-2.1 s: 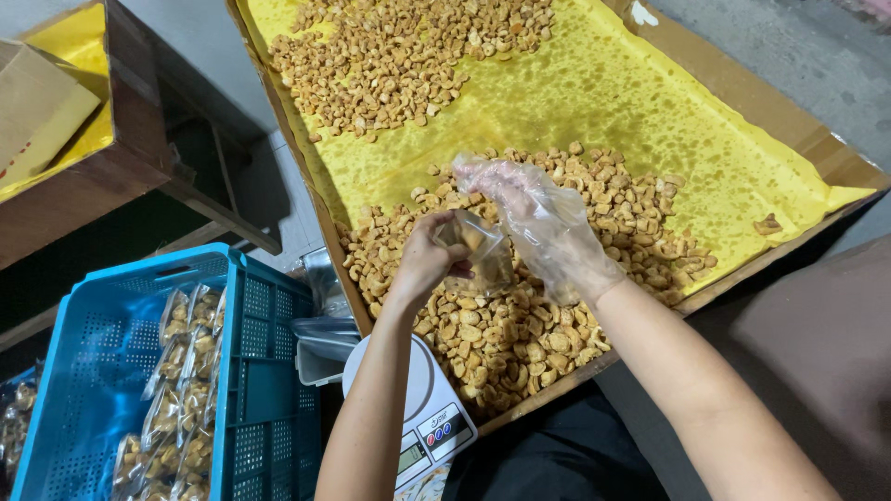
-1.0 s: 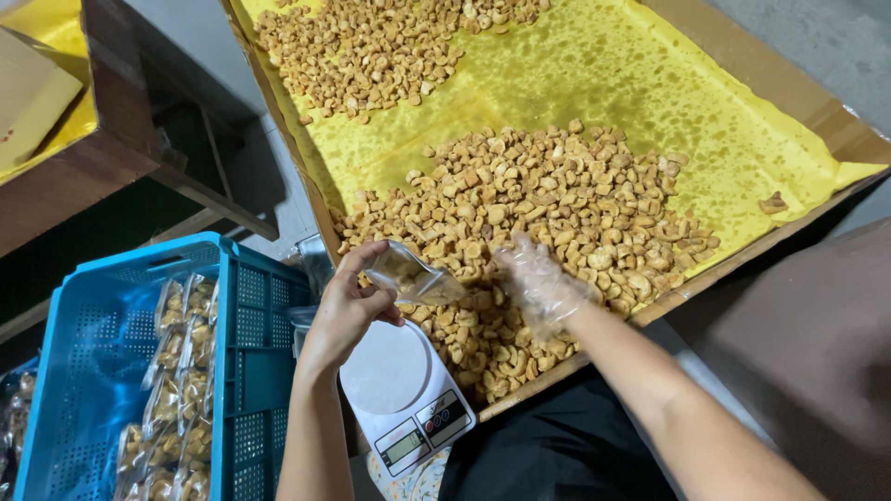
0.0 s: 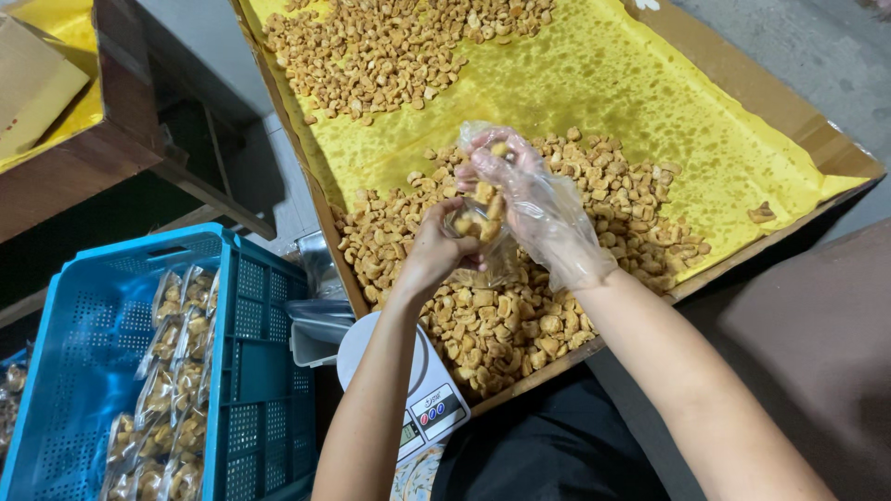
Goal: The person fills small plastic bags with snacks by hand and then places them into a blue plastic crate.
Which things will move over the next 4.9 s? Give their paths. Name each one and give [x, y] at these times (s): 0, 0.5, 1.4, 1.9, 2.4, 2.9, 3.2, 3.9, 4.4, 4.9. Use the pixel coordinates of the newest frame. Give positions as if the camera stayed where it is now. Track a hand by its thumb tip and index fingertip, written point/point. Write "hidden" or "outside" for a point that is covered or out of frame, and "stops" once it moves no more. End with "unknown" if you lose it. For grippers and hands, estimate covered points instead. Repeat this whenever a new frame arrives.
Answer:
clear and silver plastic pouch: [484, 248] [486, 254] [436, 273] [450, 253] [474, 244] [469, 249] [447, 258] [365, 319] [352, 357] [347, 360]
handful of golden snacks: [483, 195] [460, 210] hidden hidden hidden hidden hidden hidden hidden hidden
handful of golden snacks: hidden hidden hidden [530, 187] [466, 179] [459, 212] hidden hidden hidden hidden
left hand: [478, 245]/[468, 206] [464, 247]/[465, 216] [406, 273]/[415, 237] [424, 252]/[430, 210] [450, 235]/[448, 197] [441, 231]/[448, 200] [418, 242]/[422, 206] [315, 334]/[316, 293] [298, 375]/[289, 344] [302, 494]/[213, 470]
right hand: [475, 154]/[479, 141] [457, 197]/[439, 175] [568, 302]/[547, 265] [511, 204]/[512, 192] [436, 140]/[440, 165] [441, 172]/[435, 170] [479, 157]/[475, 148] [539, 290]/[536, 276] [509, 317]/[501, 300] [511, 315]/[508, 304]

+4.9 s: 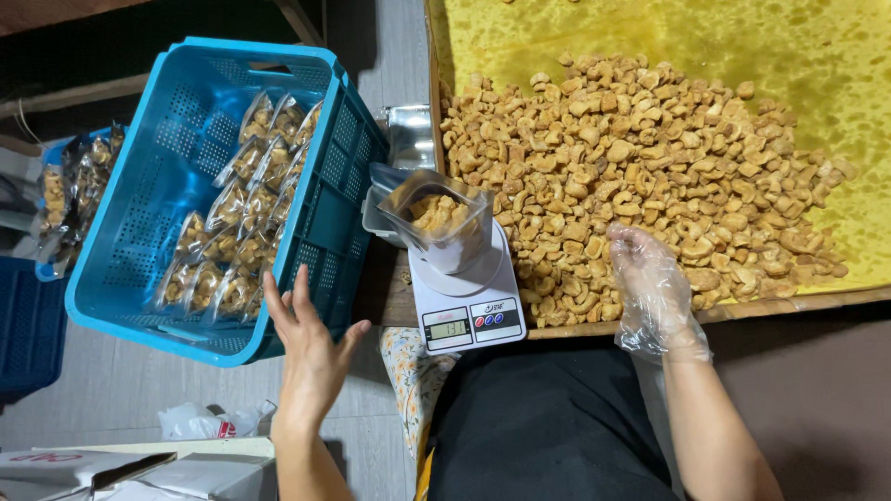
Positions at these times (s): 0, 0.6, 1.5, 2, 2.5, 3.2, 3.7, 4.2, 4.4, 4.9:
clear and silver plastic pouch: [440, 223] [453, 211] [473, 167] [475, 180] [486, 172] [512, 360] [485, 373] [481, 368] [475, 368] [198, 202]
left hand: [362, 324]/[299, 268] [446, 229]/[427, 223] [430, 109]/[386, 139] [457, 139]/[490, 99] [461, 125]/[446, 116] [466, 292]/[455, 283] [469, 284]/[467, 271] [397, 323]/[395, 320] [378, 318]/[361, 322] [106, 235]/[115, 171]
right hand: [611, 246]/[609, 235] [579, 261]/[574, 248] [546, 227]/[526, 206] [544, 238]/[520, 223] [542, 248]/[506, 245] [507, 284]/[511, 275] [479, 281]/[474, 278] [475, 277]/[475, 269] [458, 273]/[461, 282] [203, 158]/[138, 144]

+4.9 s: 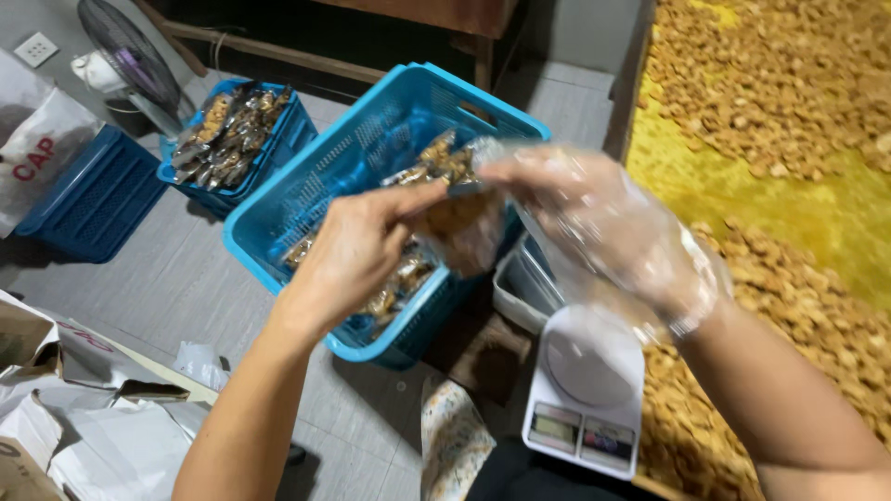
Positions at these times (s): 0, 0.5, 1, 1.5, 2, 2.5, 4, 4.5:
clear and silver plastic pouch: [459, 225] [377, 156] [383, 201] hidden hidden hidden hidden hidden
clear and silver plastic pouch: hidden hidden hidden hidden hidden [535, 268] [751, 360] [791, 360]
left hand: [398, 223]/[438, 181] [356, 164]/[362, 141] [366, 204]/[367, 196] [459, 172]/[450, 196] [573, 272]/[534, 248] [529, 277]/[518, 290] [736, 403]/[760, 391] [723, 386]/[760, 330]
right hand: [535, 216]/[498, 183] [392, 130]/[376, 122] [402, 181]/[388, 178] [526, 163]/[516, 147] [753, 402]/[751, 376] [766, 441]/[772, 422] [777, 414]/[796, 402] [813, 393]/[793, 394]

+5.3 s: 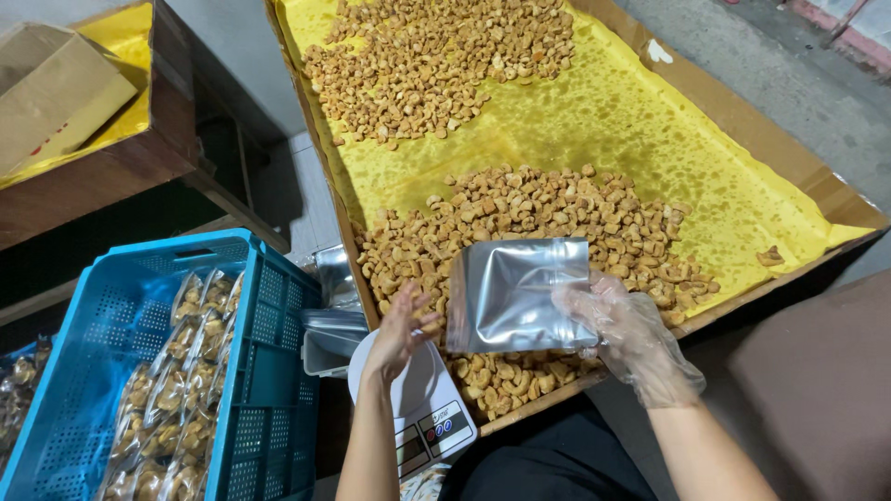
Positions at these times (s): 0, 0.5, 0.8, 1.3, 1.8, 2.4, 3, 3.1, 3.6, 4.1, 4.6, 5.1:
clear and silver plastic pouch: [521, 295] [495, 305] [490, 301] [514, 288] [516, 277] [415, 225] [377, 250] [381, 254] [404, 264] [494, 261] [505, 261] [499, 256]
left hand: [405, 296]/[413, 287] [427, 295]/[423, 292] [432, 283]/[430, 284] [429, 288]/[435, 295] [440, 284]/[439, 275] [393, 250]/[409, 207] [356, 273]/[354, 222] [358, 280]/[358, 231] [386, 285]/[389, 234] [480, 265]/[477, 227] [500, 257]/[481, 218] [481, 255]/[479, 218]
right hand: [559, 299]/[551, 276] [601, 304]/[544, 285] [541, 310]/[538, 321] [600, 279]/[590, 287] [547, 275]/[538, 274] [466, 241]/[469, 203] [475, 298]/[459, 268] [485, 306]/[467, 270] [495, 287]/[473, 277] [526, 172]/[511, 163] [504, 163]/[496, 165] [492, 224]/[481, 170]

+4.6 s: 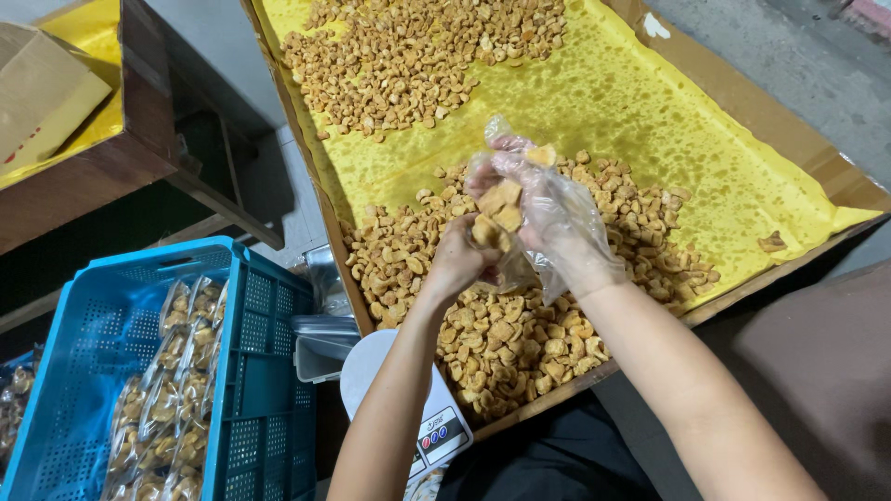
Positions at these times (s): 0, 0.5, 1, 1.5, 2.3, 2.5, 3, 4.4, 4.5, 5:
clear and silver plastic pouch: [504, 260] [498, 257] [437, 275] [434, 280] [490, 257] [494, 249] [497, 251] [443, 271] [447, 270] [479, 258]
left hand: [499, 257]/[477, 216] [478, 257]/[475, 217] [414, 283]/[423, 241] [410, 299]/[418, 256] [487, 249]/[472, 216] [484, 242]/[470, 216] [471, 244]/[475, 212] [420, 277]/[426, 235] [423, 278]/[428, 233] [462, 251]/[456, 216]
right hand: [500, 161]/[492, 162] [488, 233]/[475, 170] [555, 325]/[529, 248] [529, 306]/[509, 282] [508, 137]/[485, 135] [491, 159]/[483, 154] [505, 164]/[489, 153] [532, 304]/[509, 283] [530, 295]/[509, 280] [470, 196]/[462, 171]

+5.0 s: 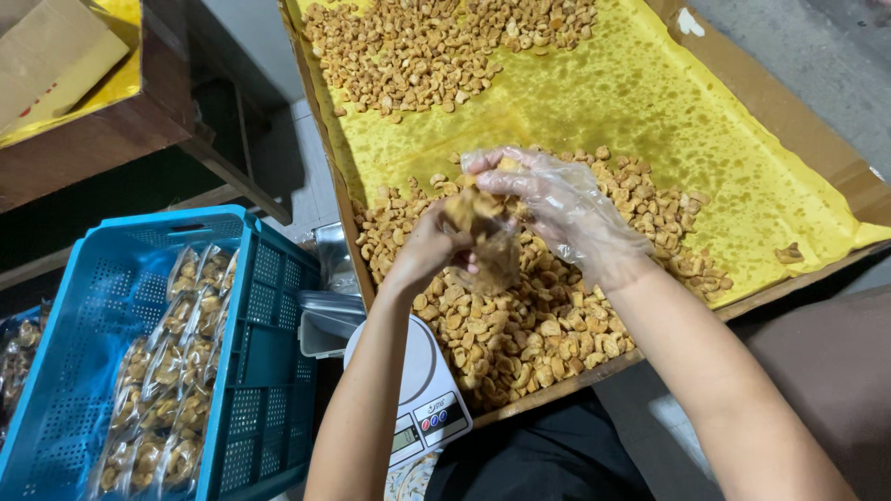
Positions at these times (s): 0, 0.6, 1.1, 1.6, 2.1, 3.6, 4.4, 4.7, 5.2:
clear and silver plastic pouch: [489, 250] [494, 256] [470, 261] [453, 262] [486, 258] [361, 341] [354, 356] [354, 356] [366, 346]
handful of golden snacks: [480, 199] [491, 218] hidden hidden hidden hidden hidden hidden hidden
left hand: [472, 242]/[468, 206] [466, 240]/[476, 207] [447, 250]/[464, 217] [426, 257]/[438, 215] [462, 249]/[473, 213] [313, 356]/[321, 305] outside/[215, 473] outside [359, 388]/[341, 344]
right hand: [489, 186]/[482, 160] [463, 174]/[455, 161] [519, 289]/[506, 270] [510, 320]/[503, 300] [494, 223]/[482, 192] [505, 312]/[490, 285] [508, 325]/[500, 306] [501, 327]/[491, 311] [491, 346]/[483, 329]

